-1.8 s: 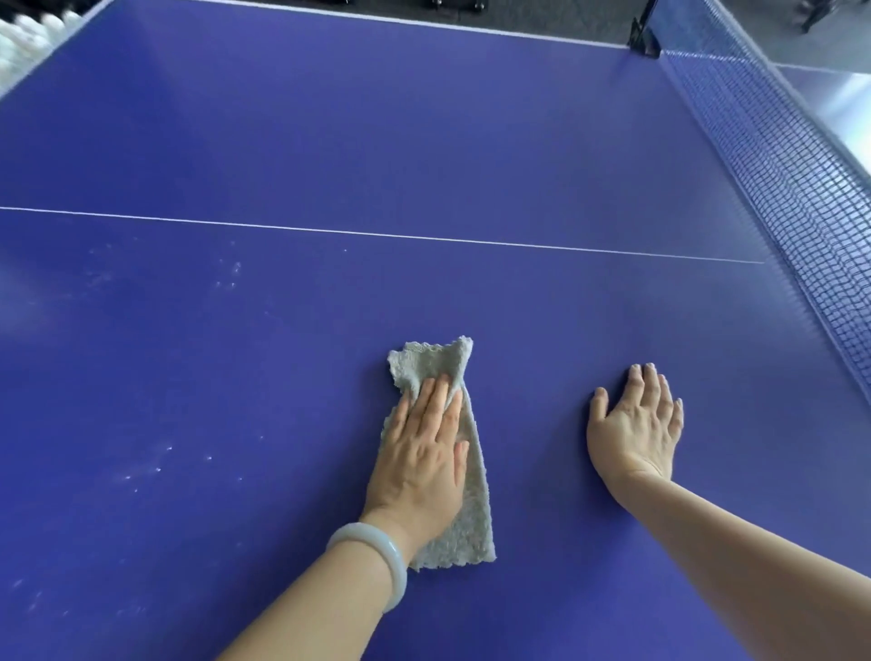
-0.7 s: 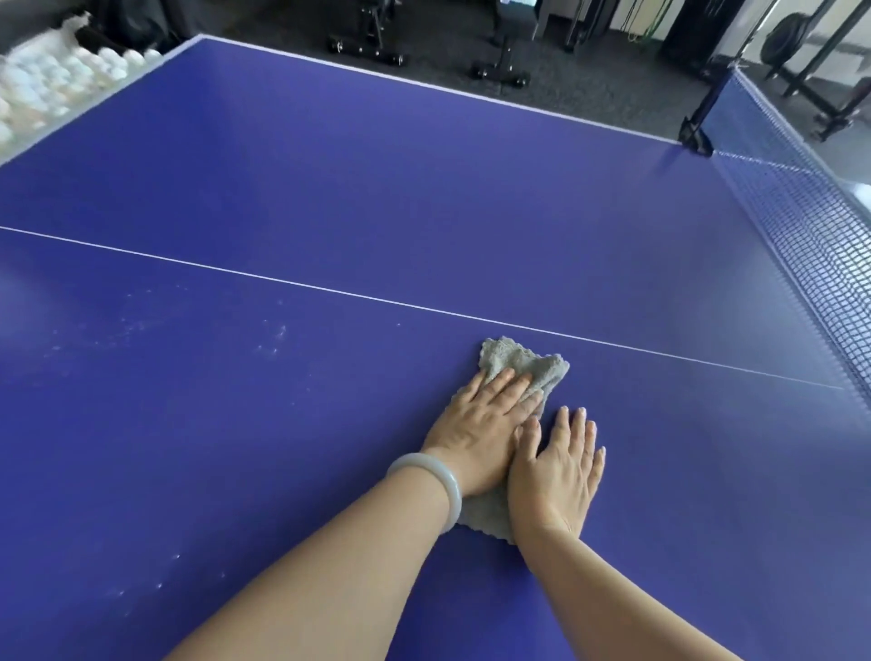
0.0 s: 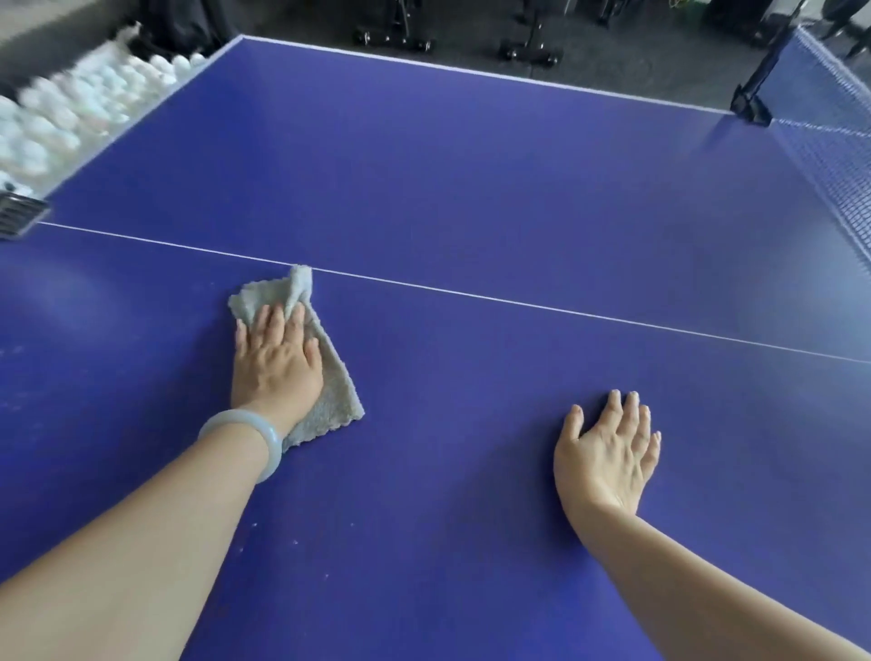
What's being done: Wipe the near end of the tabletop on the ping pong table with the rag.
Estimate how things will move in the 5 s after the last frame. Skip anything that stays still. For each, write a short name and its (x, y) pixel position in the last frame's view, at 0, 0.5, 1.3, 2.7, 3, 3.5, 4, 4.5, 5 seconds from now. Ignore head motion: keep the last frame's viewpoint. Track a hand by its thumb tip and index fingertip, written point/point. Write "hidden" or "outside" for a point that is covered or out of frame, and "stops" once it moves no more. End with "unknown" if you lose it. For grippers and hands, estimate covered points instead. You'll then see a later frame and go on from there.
gray rag: (294, 360) (379, 454) (289, 498) (379, 522) outside outside outside outside outside
left hand: (309, 339)/(293, 306) (383, 431)/(383, 376) (303, 475)/(272, 430) (388, 510)/(384, 447) outside outside outside outside outside
right hand: (582, 411)/(624, 392) (573, 412)/(620, 394) (573, 411)/(620, 393) outside/(661, 656) outside/(654, 649) outside/(657, 652) outside outside outside

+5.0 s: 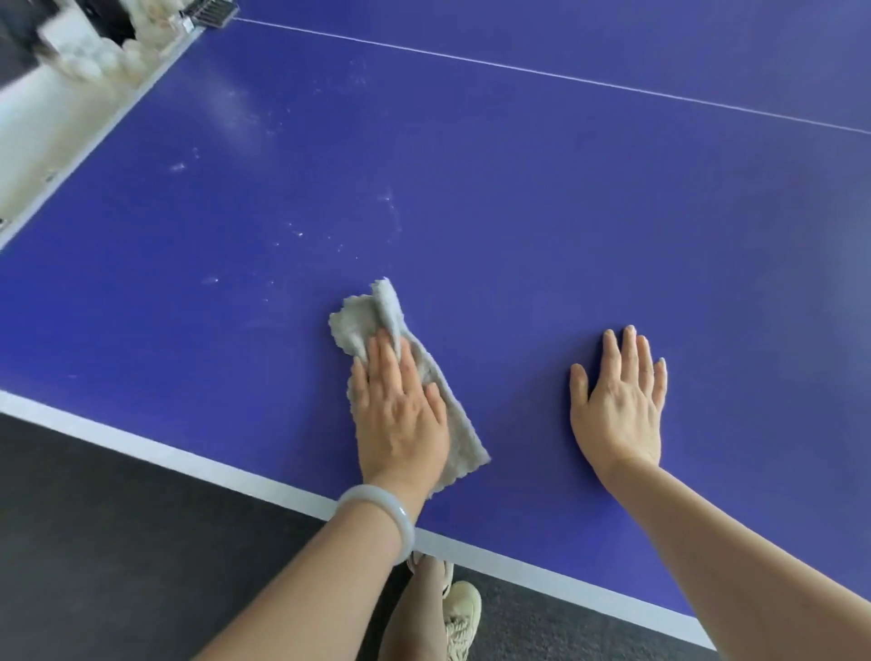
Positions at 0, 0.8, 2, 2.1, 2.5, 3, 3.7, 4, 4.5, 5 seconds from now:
gray rag: (406, 391) (398, 389) (363, 384) (324, 324) (369, 386) (328, 263) (330, 265) (398, 293) (280, 192) (366, 171)
left hand: (423, 379)/(394, 337) (410, 386)/(407, 333) (380, 385)/(388, 328) (335, 321)/(340, 271) (387, 389)/(394, 332) (343, 261)/(340, 219) (340, 257)/(341, 219) (418, 294)/(423, 250) (289, 178)/(268, 152) (376, 160)/(374, 127)
right hand: (583, 366)/(616, 334) (548, 371)/(566, 326) (459, 361)/(489, 329) (459, 361)/(489, 329) (457, 361)/(487, 330) (455, 359)/(486, 328) (502, 199)/(530, 180) (494, 200)/(528, 185) stops

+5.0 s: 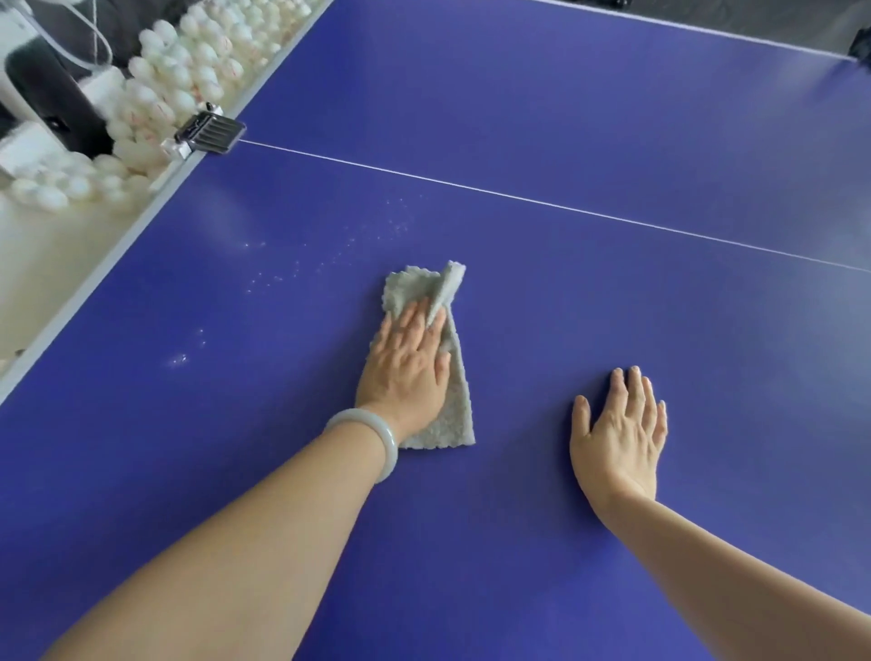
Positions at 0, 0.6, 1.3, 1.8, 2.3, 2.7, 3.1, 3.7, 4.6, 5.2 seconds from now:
gray rag: (426, 358) (500, 403) (377, 360) (400, 367) (405, 210) (401, 328) (395, 341) (232, 236) (281, 320) (223, 216)
left hand: (439, 347)/(433, 303) (515, 399)/(523, 350) (395, 353)/(381, 306) (419, 365)/(423, 326) (415, 198)/(415, 168) (421, 329)/(414, 279) (411, 337)/(410, 286) (238, 226)/(227, 197) (287, 310)/(289, 270) (227, 207)/(220, 175)
right hand: (586, 399)/(625, 371) (587, 397)/(626, 370) (573, 395)/(621, 365) (502, 282)/(541, 270) (499, 281)/(544, 268) (492, 281)/(545, 272) (456, 306)/(486, 277) (435, 311)/(474, 282) (402, 300)/(423, 268) (354, 284)/(381, 252)

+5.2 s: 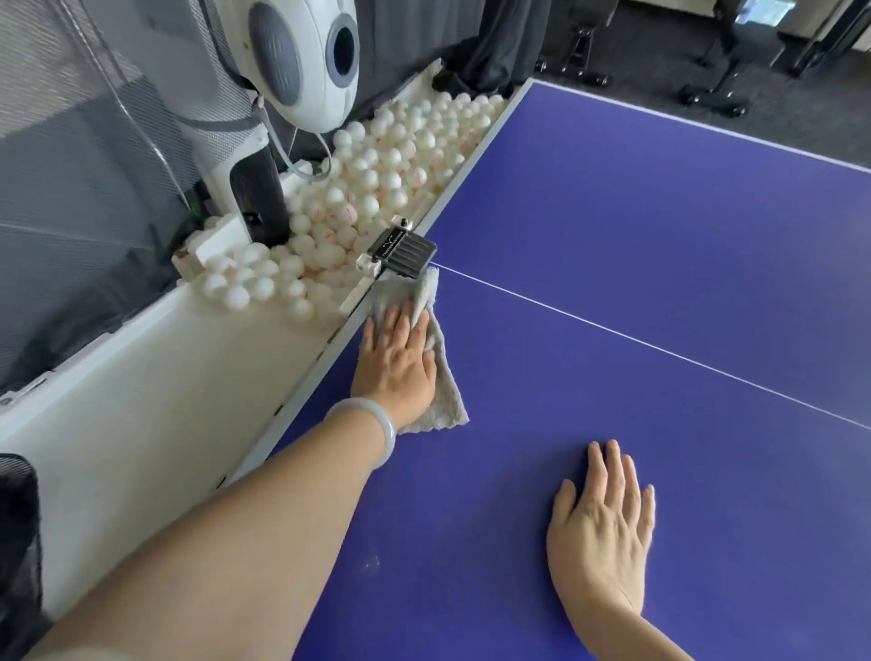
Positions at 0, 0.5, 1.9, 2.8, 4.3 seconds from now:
gray rag: (415, 354) (511, 340) (508, 595) (332, 463) outside
left hand: (424, 348)/(419, 308) (527, 341)/(529, 302) (533, 616)/(520, 535) (337, 468)/(328, 413) outside
right hand: (574, 483)/(604, 442) (575, 478)/(605, 438) (568, 475)/(602, 444) (515, 642)/(555, 577) outside

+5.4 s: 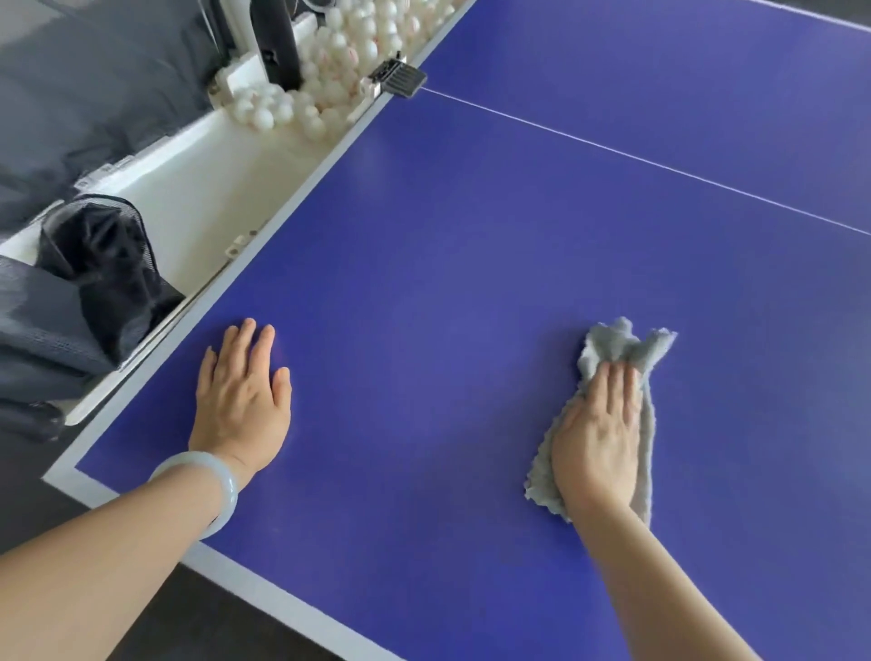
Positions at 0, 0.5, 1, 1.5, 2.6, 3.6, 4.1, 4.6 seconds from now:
gray rag: (603, 429) (607, 471) (525, 525) (299, 508) (150, 462) (164, 485) (203, 440) (282, 511)
left hand: (275, 372)/(261, 333) (277, 370)/(262, 331) (281, 370)/(265, 331) (253, 390)/(261, 348) (155, 471)/(136, 420) (183, 446)/(141, 410) (225, 395)/(186, 357) (213, 384)/(216, 341)
right hand: (593, 408)/(617, 365) (592, 452)/(599, 411) (498, 489)/(532, 450) (397, 479)/(414, 427) (302, 488)/(325, 429) (300, 496)/(324, 434) (304, 485)/(321, 429) (327, 471)/(346, 417)

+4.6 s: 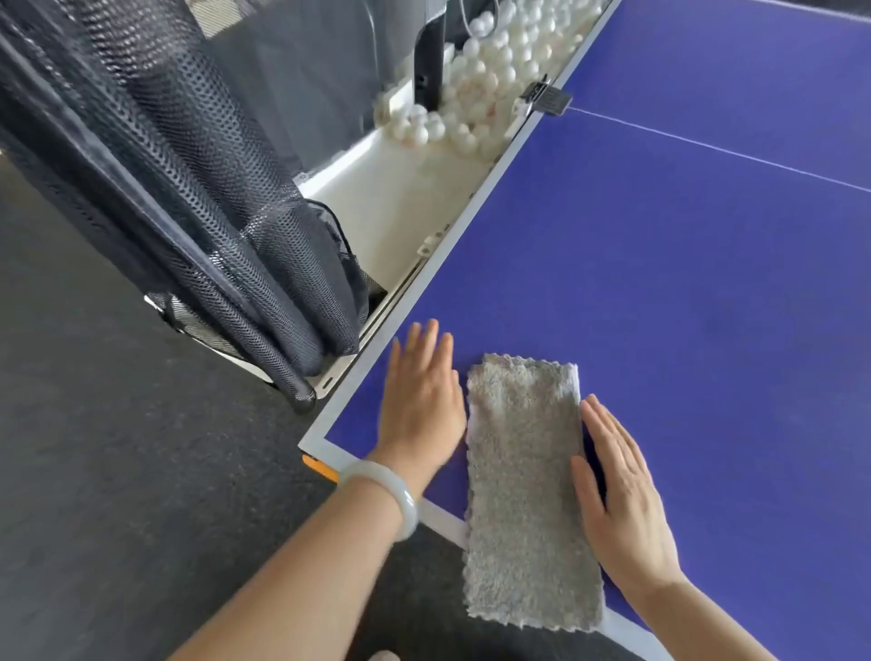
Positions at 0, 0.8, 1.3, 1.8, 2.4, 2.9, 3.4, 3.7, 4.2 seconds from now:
gray rag: (528, 491) (539, 429) (627, 417) (704, 347) (662, 279) (685, 243) (690, 209) (585, 276) (723, 331)
left hand: (447, 367)/(441, 328) (430, 379)/(443, 331) (430, 382)/(443, 333) (445, 376)/(459, 339) (508, 247)/(496, 216) (509, 244)/(497, 218) (509, 246)/(493, 222) (499, 260)/(492, 225) (688, 284)/(699, 243)
right hand: (581, 453)/(582, 404) (525, 402)/(519, 347) (624, 390)/(622, 341) (696, 311)/(702, 281) (660, 252)/(663, 223) (688, 216)/(705, 192) (686, 184)/(693, 161) (577, 257)/(560, 225) (710, 306)/(725, 264)

